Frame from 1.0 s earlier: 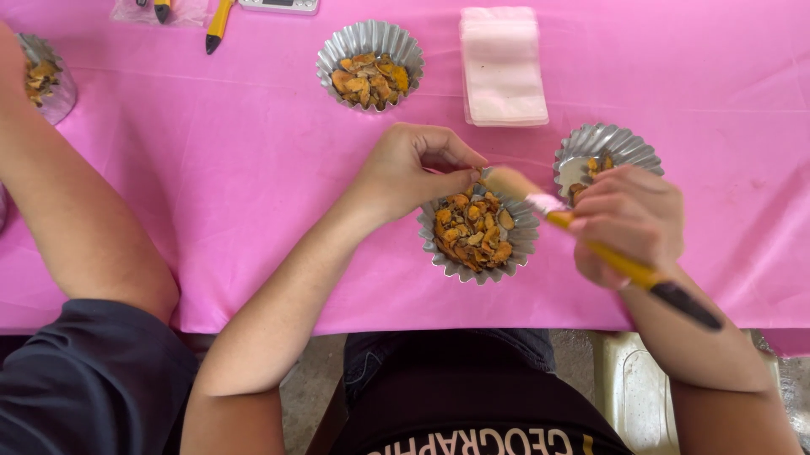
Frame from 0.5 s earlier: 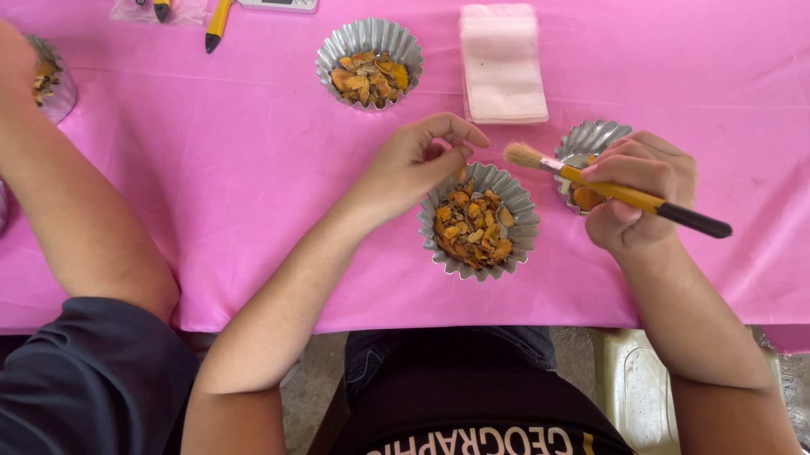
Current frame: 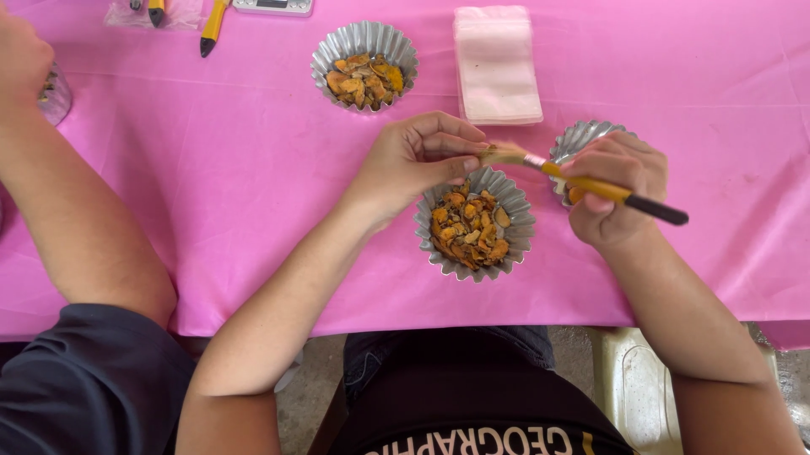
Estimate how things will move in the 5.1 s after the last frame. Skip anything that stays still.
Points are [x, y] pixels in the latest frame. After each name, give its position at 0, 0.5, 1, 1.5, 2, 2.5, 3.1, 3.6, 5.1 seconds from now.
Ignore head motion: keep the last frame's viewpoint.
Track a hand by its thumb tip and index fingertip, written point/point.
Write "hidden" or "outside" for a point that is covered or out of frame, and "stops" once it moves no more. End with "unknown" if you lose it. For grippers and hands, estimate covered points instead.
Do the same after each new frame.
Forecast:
yellow-handled paintbrush with black tip: [585, 185] [597, 230] [593, 193] [560, 231] [618, 155] outside [732, 135] [658, 162] [571, 212]
small dried orange slice: [486, 154] [480, 158] [485, 170] [477, 169] [494, 177] hidden hidden hidden hidden
left hand: [477, 167]/[481, 140] [474, 171]/[476, 121] [475, 180]/[481, 140] [480, 184]/[484, 146] [483, 182]/[491, 149] [584, 178]/[599, 181] [491, 194]/[494, 185] [450, 197]/[453, 196] [463, 179]/[468, 177]
right hand: [602, 202]/[580, 166] [584, 222]/[567, 203] [609, 229]/[563, 198] [566, 212]/[549, 216] [630, 166]/[607, 139] outside [771, 151]/[733, 125] [686, 179]/[648, 150] [560, 195]/[555, 222]

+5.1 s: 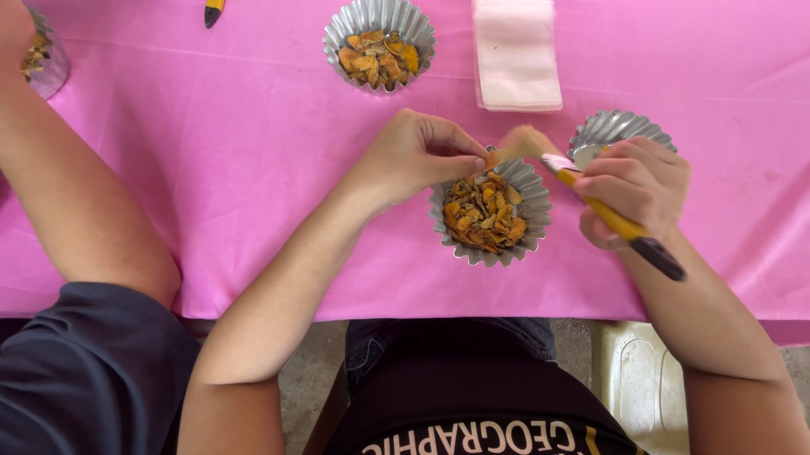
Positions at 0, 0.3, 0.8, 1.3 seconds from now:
yellow-handled paintbrush with black tip: [595, 205] [607, 186] [659, 170] [673, 151]
right hand: [585, 186]/[577, 214] [614, 201]/[587, 177] [672, 189]/[632, 150] [690, 169]/[652, 134]

